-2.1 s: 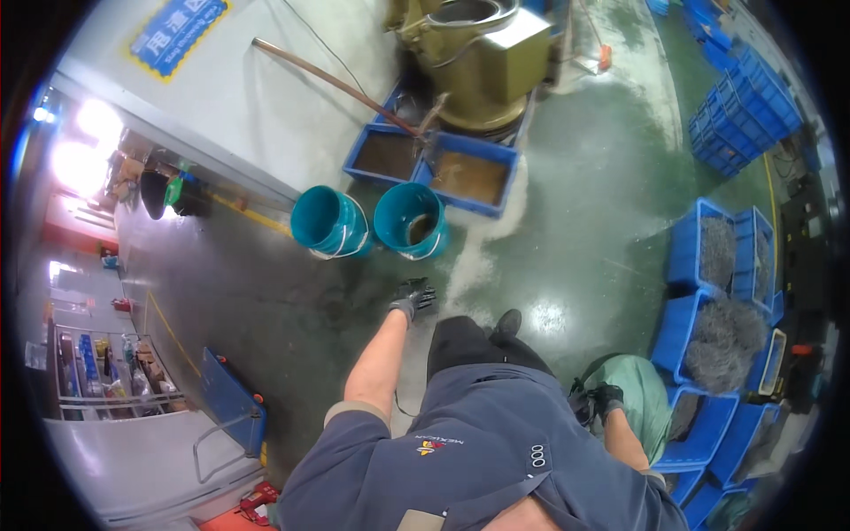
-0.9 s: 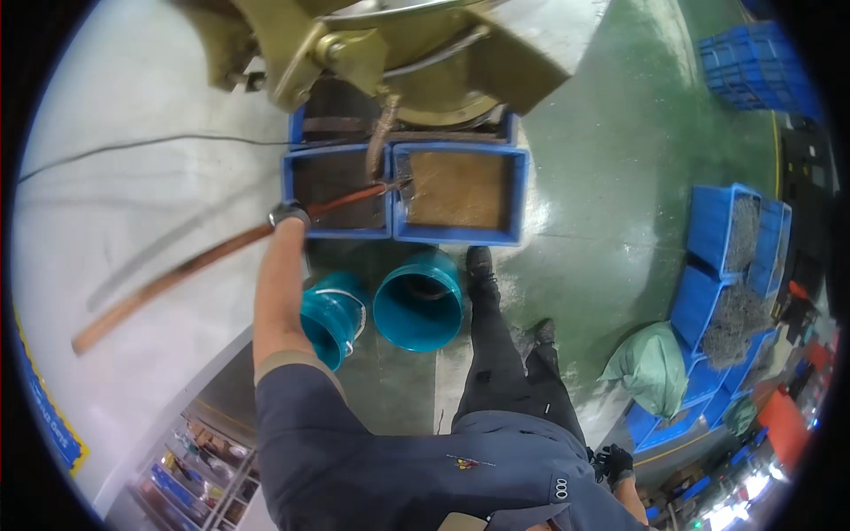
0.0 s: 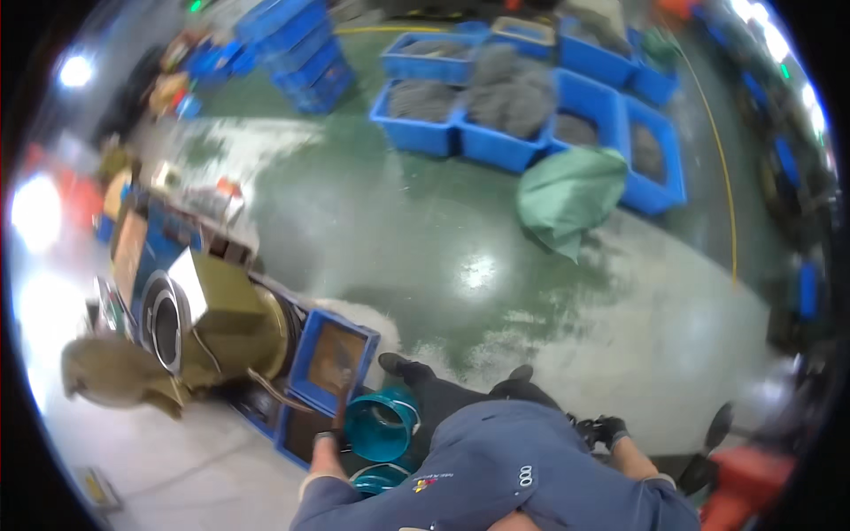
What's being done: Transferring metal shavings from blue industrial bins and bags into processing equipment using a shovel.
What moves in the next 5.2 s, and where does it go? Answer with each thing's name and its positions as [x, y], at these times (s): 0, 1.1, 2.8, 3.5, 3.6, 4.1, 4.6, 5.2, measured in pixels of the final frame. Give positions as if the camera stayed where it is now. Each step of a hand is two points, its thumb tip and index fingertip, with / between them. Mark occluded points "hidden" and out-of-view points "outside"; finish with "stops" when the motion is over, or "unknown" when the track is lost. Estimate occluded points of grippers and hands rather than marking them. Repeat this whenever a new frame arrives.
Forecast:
wooden-handled metal shovel: [340, 417] [658, 212] [704, 75] [674, 37] [670, 35] [648, 21] [627, 14] [606, 17]
left hand: [351, 431]/[351, 435] [637, 225]/[628, 223] [701, 84]/[697, 86] [674, 43]/[671, 45] [669, 39]/[666, 41] [640, 19]/[639, 21] [620, 16]/[618, 17] [601, 21]/[601, 24]
right hand: [590, 432]/[591, 428] [633, 433]/[638, 429] [735, 116]/[735, 118] [721, 88]/[721, 88] [716, 78]/[716, 79] [694, 60]/[696, 63] [658, 21]/[657, 23] [643, 11]/[644, 14]

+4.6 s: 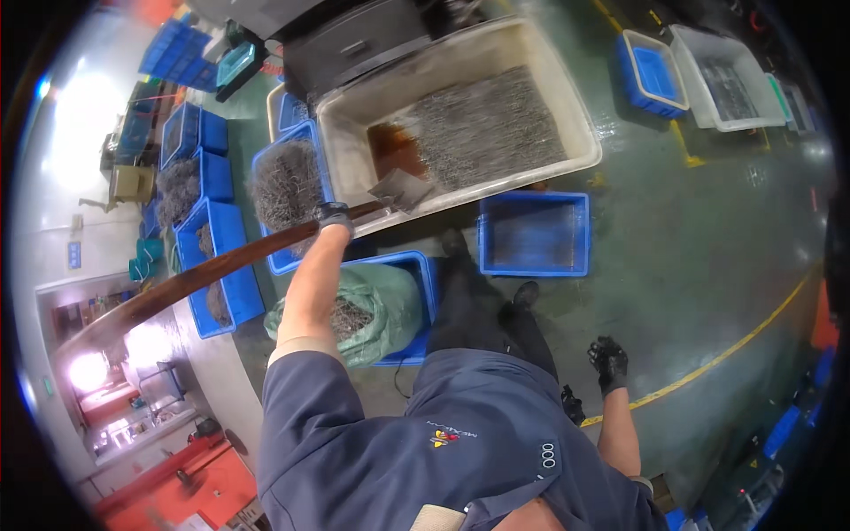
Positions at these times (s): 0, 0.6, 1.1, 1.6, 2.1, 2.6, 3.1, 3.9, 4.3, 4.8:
wooden-handled metal shovel: [303, 231] [330, 190] [341, 214] [408, 219] [420, 211] [441, 224] [461, 233] [455, 268] [457, 296] [476, 352]
left hand: [343, 215]/[339, 209] [372, 177]/[370, 180] [356, 209]/[356, 208] [401, 220]/[401, 223] [424, 214]/[421, 227] [417, 340]/[414, 352] [457, 350]/[454, 356] [441, 404]/[438, 408] [434, 429]/[431, 432] [416, 470]/[410, 469]
right hand: [607, 341]/[601, 339] [544, 279]/[536, 284] [529, 277]/[519, 282] [525, 274]/[518, 284] [493, 242]/[488, 245] [439, 214]/[437, 222] [452, 219]/[452, 220] [443, 259]/[445, 256] [443, 283]/[447, 281] [459, 354]/[458, 350]

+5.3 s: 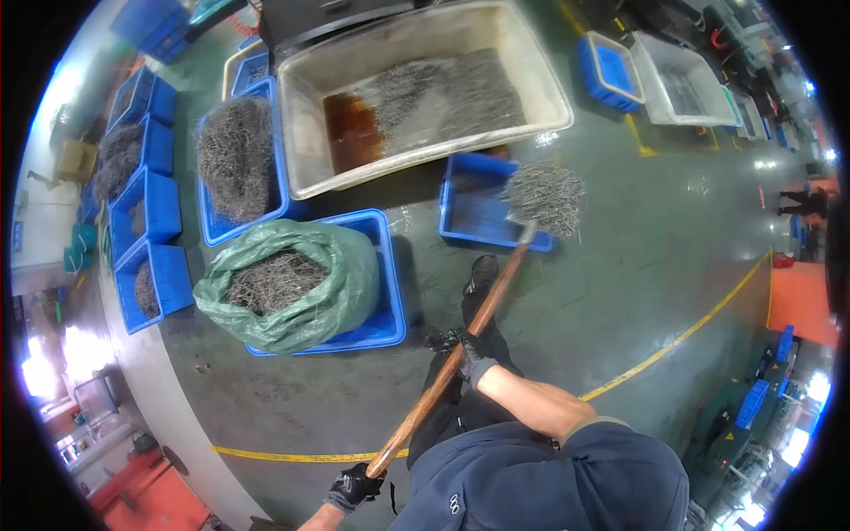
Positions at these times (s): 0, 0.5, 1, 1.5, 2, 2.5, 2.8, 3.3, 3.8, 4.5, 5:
wooden-handled metal shovel: [471, 332] [452, 332] [464, 321] [470, 243] [392, 209] [383, 219] [385, 219] [394, 211] [337, 148] [349, 105] [393, 133]
left hand: [384, 478]/[377, 476] [363, 441]/[372, 453] [357, 471]/[362, 467] [387, 439]/[387, 436] [328, 369]/[327, 378] [306, 345]/[314, 349] [311, 351]/[322, 350] [329, 332]/[336, 338] [173, 232]/[156, 229] [209, 71]/[196, 75] [267, 159]/[262, 159]
right hand: [453, 329]/[457, 337] [448, 316]/[444, 320] [449, 304]/[448, 306] [452, 226]/[451, 230] [376, 205]/[373, 210] [378, 208]/[375, 212] [380, 215]/[380, 218] [387, 202]/[388, 207] [335, 148]/[326, 161] [353, 118]/[345, 125] [398, 135]/[398, 139]

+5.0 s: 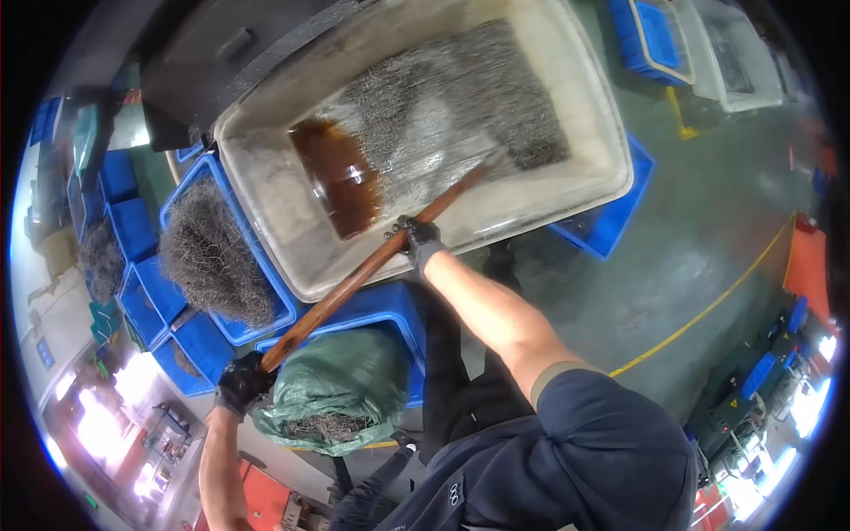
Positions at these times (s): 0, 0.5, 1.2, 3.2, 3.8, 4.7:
wooden-handled metal shovel: [393, 246] [421, 269] [459, 321] [415, 411] [323, 333] [425, 225]
left hand: [273, 373]/[265, 366] [342, 386]/[334, 379] [405, 455]/[399, 451] outside/[376, 525] [284, 477]/[277, 472] [390, 367]/[385, 365]
right hand: [399, 219]/[400, 219] [450, 226]/[445, 228] [448, 298]/[447, 298] [415, 332]/[410, 332] [329, 300]/[330, 305] [426, 193]/[424, 196]

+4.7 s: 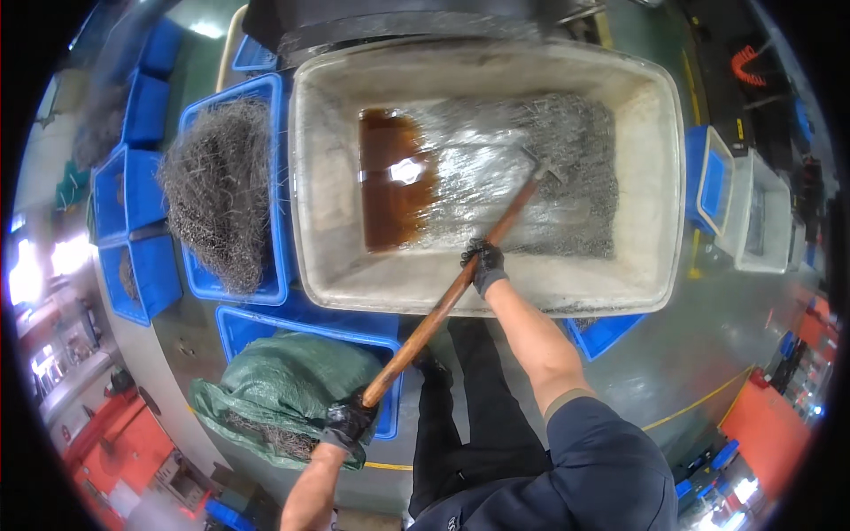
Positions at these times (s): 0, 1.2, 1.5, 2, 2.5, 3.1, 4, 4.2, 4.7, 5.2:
wooden-handled metal shovel: [467, 273] [478, 406] [491, 439] [531, 464] [523, 444] [546, 470] [385, 392] [354, 362] [396, 50] [550, 106]
left hand: [375, 403]/[367, 397] [382, 519]/[375, 509] outside/[379, 523] outside/[391, 523] [443, 518]/[434, 510] outside outside outside unknown
right hand: [475, 241]/[472, 243] [466, 386]/[466, 386] [485, 412]/[483, 409] [546, 432]/[542, 432] [558, 387]/[555, 388] [567, 427]/[565, 426] [385, 323]/[374, 329] [351, 279]/[340, 288] [373, 98]/[362, 100] [543, 93]/[518, 89]

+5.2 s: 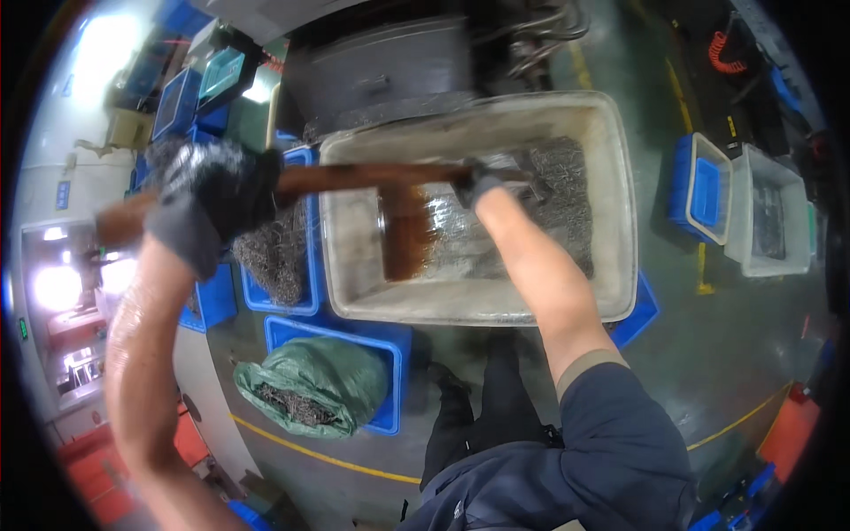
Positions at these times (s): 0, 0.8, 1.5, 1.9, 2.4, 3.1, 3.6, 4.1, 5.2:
wooden-handled metal shovel: [412, 174] [508, 302] [506, 321] [485, 372] [484, 422] [500, 465] [490, 457] [471, 464] [461, 444]
left hand: [265, 193]/[254, 175] [447, 427]/[443, 421] [449, 438]/[446, 424] [426, 474]/[422, 463] [421, 511]/[416, 502] [409, 520]/[408, 511] [415, 518]/[412, 513] [407, 513]/[408, 513] [403, 523]/[397, 516]
right hand: [457, 152]/[441, 152] [506, 279]/[505, 281] [503, 296]/[504, 298] [483, 350]/[484, 350] [485, 398]/[484, 401] [509, 441]/[511, 440] [513, 417]/[516, 420] [513, 416]/[517, 415] [481, 387]/[487, 381]

